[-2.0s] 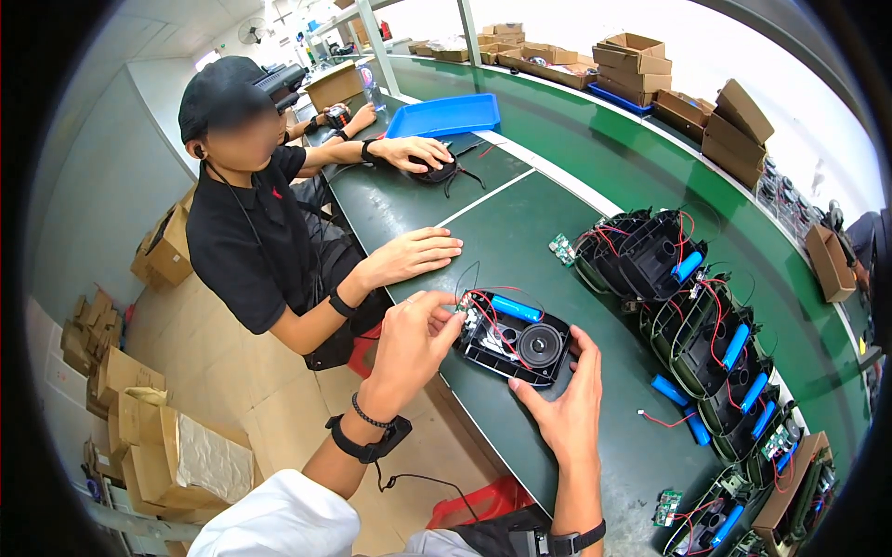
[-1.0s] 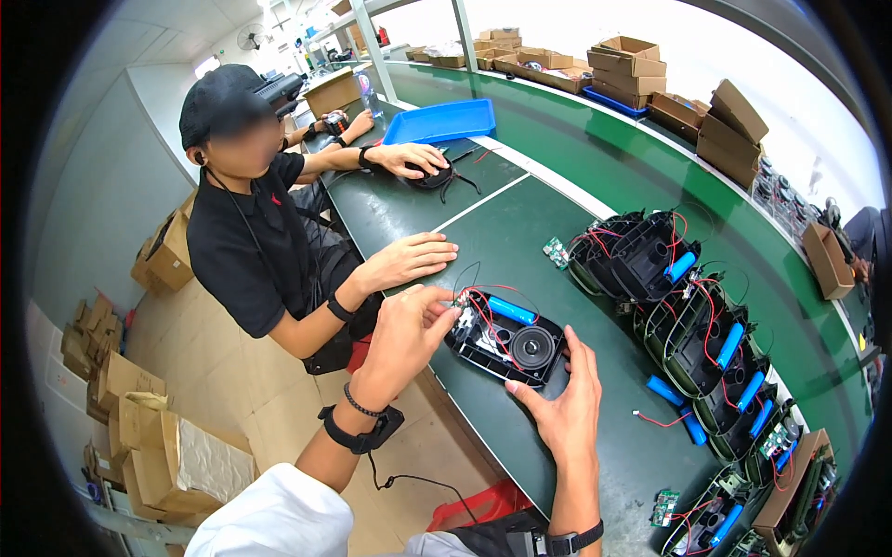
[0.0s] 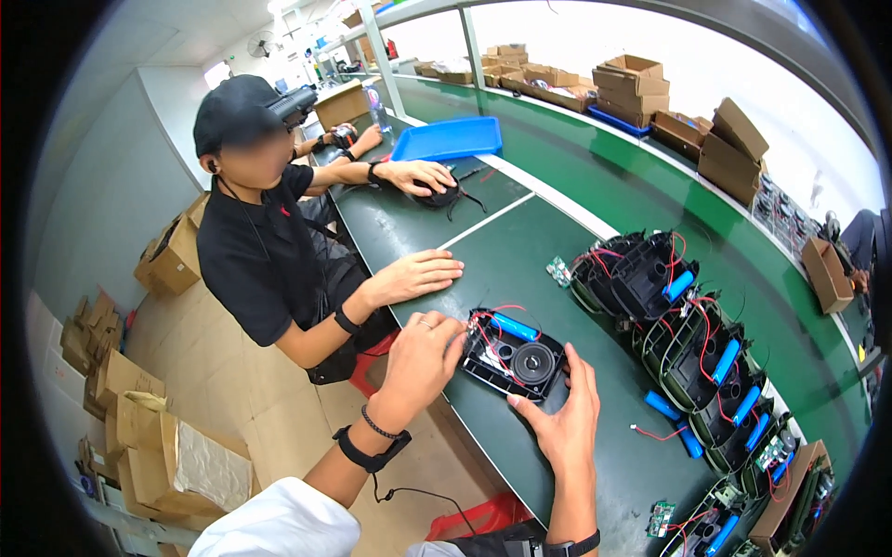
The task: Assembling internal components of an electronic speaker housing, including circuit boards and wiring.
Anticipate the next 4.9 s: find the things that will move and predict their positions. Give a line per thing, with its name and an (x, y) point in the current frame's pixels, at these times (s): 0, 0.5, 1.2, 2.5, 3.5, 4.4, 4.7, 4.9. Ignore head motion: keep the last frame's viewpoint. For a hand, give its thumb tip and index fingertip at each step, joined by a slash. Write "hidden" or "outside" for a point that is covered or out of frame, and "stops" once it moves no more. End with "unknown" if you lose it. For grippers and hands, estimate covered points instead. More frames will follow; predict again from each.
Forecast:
black speaker housing with driver and blue battery: (511, 356) (509, 361) (505, 359) (475, 323) (479, 316) (472, 319) stops
left hand: (461, 338)/(461, 329) (464, 341)/(465, 332) (459, 375)/(445, 338) (434, 297)/(444, 288) (463, 281)/(470, 275) (514, 430)/(522, 411) (558, 440)/(562, 429) (587, 449)/(589, 442)
right hand: (516, 402)/(572, 346) (519, 404)/(574, 348) (506, 402)/(572, 349) (514, 389)/(539, 359) (515, 389)/(537, 361) (523, 391)/(539, 369) (569, 494)/(588, 474) outside/(614, 553)

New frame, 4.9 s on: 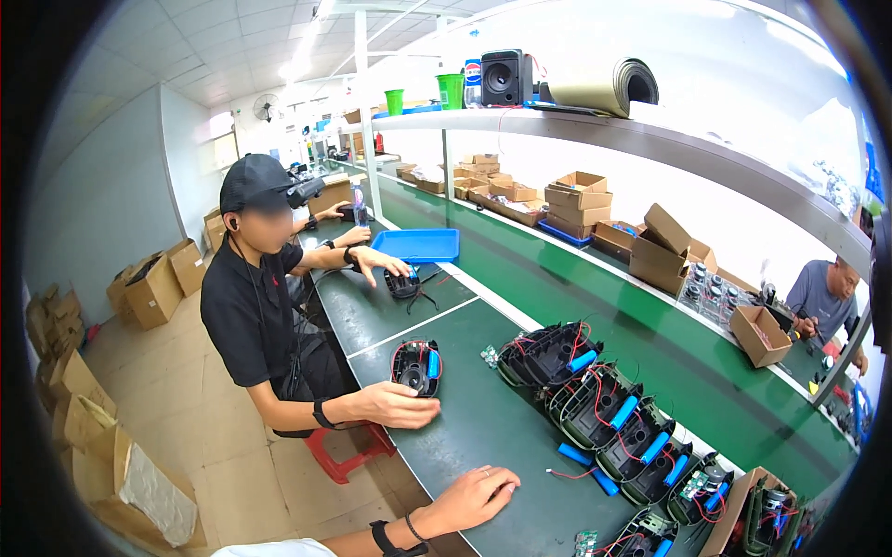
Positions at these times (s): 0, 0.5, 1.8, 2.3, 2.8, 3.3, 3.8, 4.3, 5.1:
left hand: (512, 488)/(513, 484) (495, 483)/(497, 479) (467, 477)/(468, 475) (495, 476)/(496, 469) (494, 476)/(496, 468) (518, 550)/(527, 540) outside outside outside/(604, 513)

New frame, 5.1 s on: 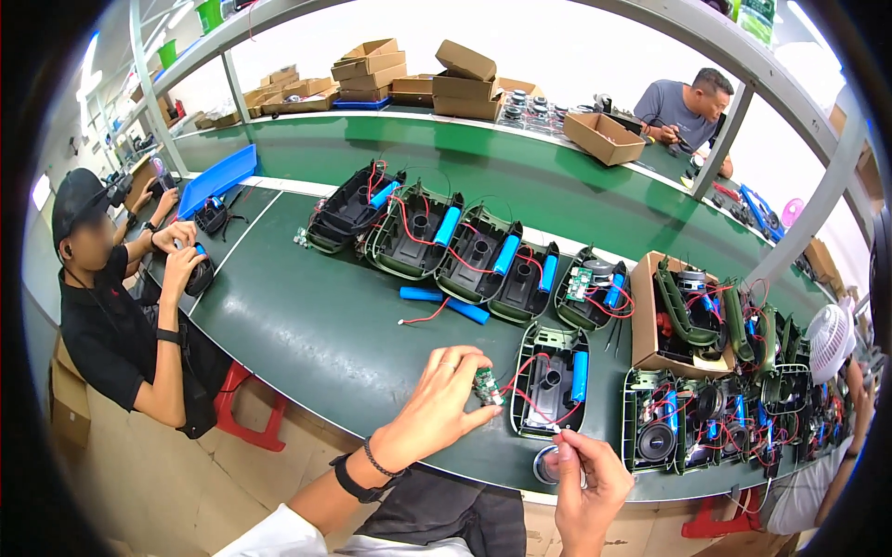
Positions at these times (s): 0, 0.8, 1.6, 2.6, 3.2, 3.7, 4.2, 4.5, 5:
round speaker driver with red wire: (551, 465) (551, 465) hidden (556, 460) (553, 465) (591, 395) (598, 388) (600, 385) (585, 381)
small green circuit board: (486, 387) (509, 392) (512, 387) (550, 386) (543, 379) (525, 353) (544, 347) (548, 347) (536, 339)
left hand: (497, 407)/(489, 348) (500, 425)/(509, 371) (511, 428)/(515, 373) (544, 418)/(551, 357) (526, 405)/(537, 357) (503, 383)/(501, 371) (499, 381)/(490, 367) (500, 385)/(493, 371) (505, 388)/(501, 371)
right hand: (559, 448)/(563, 434) (529, 427)/(536, 419) (529, 428)/(537, 420) (548, 488)/(569, 458) (551, 496)/(571, 457) (571, 424)/(603, 389) (552, 414)/(591, 383) (554, 417)/(594, 388) (567, 423)/(603, 392)

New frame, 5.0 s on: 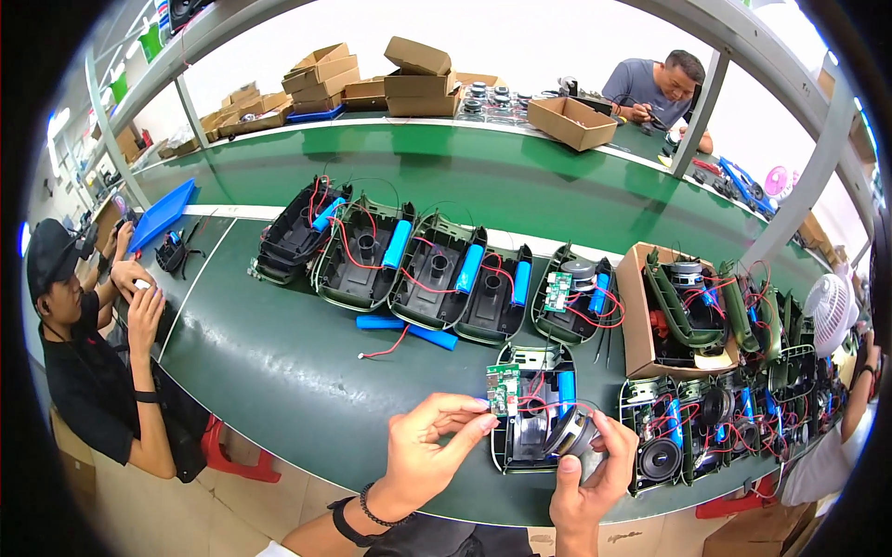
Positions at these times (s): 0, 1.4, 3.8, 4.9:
small green circuit board: (503, 390) (575, 403) stops
green speaker housing with blue battery: (535, 408) (549, 414) (584, 421) (584, 421)
round speaker driver with red wire: hidden hidden (519, 496) (473, 435)
green speaker housing with blue battery: (438, 273) (438, 273) (442, 262) (348, 435)
left hand: (484, 421)/(477, 404) (515, 431)/(495, 364) (452, 327)/(460, 294) (401, 514)/(400, 484)
right hand: (558, 457)/(597, 415) (592, 515)/(621, 502) (508, 495)/(536, 467) (450, 556)/(440, 543)

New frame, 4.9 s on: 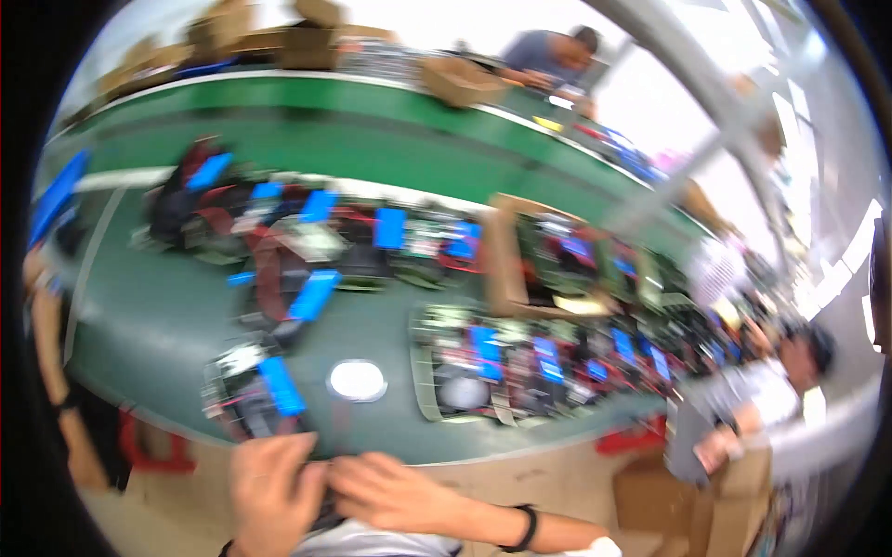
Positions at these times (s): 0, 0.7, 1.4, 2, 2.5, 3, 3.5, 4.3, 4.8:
green speaker housing with blue battery: (255, 394) (262, 384) (262, 384) (262, 384) (263, 412) (284, 399) (301, 398) stops
small green circuit board: hidden hidden hidden hidden hidden (236, 414) (254, 430) (267, 410) (311, 409)
dark grey square foam sheet: (690, 439) (701, 453) (688, 418) (710, 334) (692, 320) stops
left hand: (318, 468)/(311, 437) (165, 361)/(160, 336) (182, 358)/(175, 335) (205, 374)/(202, 344) (235, 433)/(212, 388) (265, 416)/(240, 389) (269, 449)/(240, 397) (280, 440)/(257, 385) (320, 440)/(292, 383)
right hand: (373, 506)/(361, 494) (688, 480)/(697, 472) (695, 440)/(702, 431) (718, 358)/(727, 353) (715, 358)/(701, 371) (389, 478)/(363, 460) (385, 502)/(368, 489) (332, 483)/(325, 461) (366, 445)/(355, 427)

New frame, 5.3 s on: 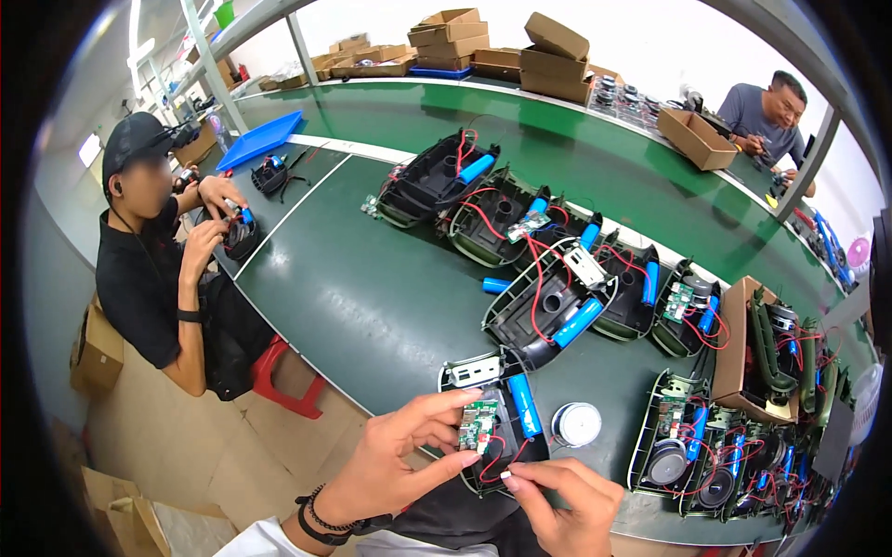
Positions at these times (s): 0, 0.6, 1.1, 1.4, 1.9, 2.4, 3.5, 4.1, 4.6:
left hand: (472, 458)/(472, 390) (464, 457)/(470, 389) (468, 452)/(480, 395) (473, 451)/(488, 397) (474, 455)/(487, 392) (478, 449)/(493, 397) (476, 450)/(492, 387) (457, 447)/(462, 389) (441, 432)/(451, 388)
right hand: (519, 479)/(522, 464) (496, 463)/(501, 453) (495, 472)/(490, 462) (500, 468)/(492, 459) (502, 461)/(508, 451) (506, 467)/(502, 453) (498, 456)/(506, 448) (474, 458)/(481, 446) (494, 456)/(500, 446)

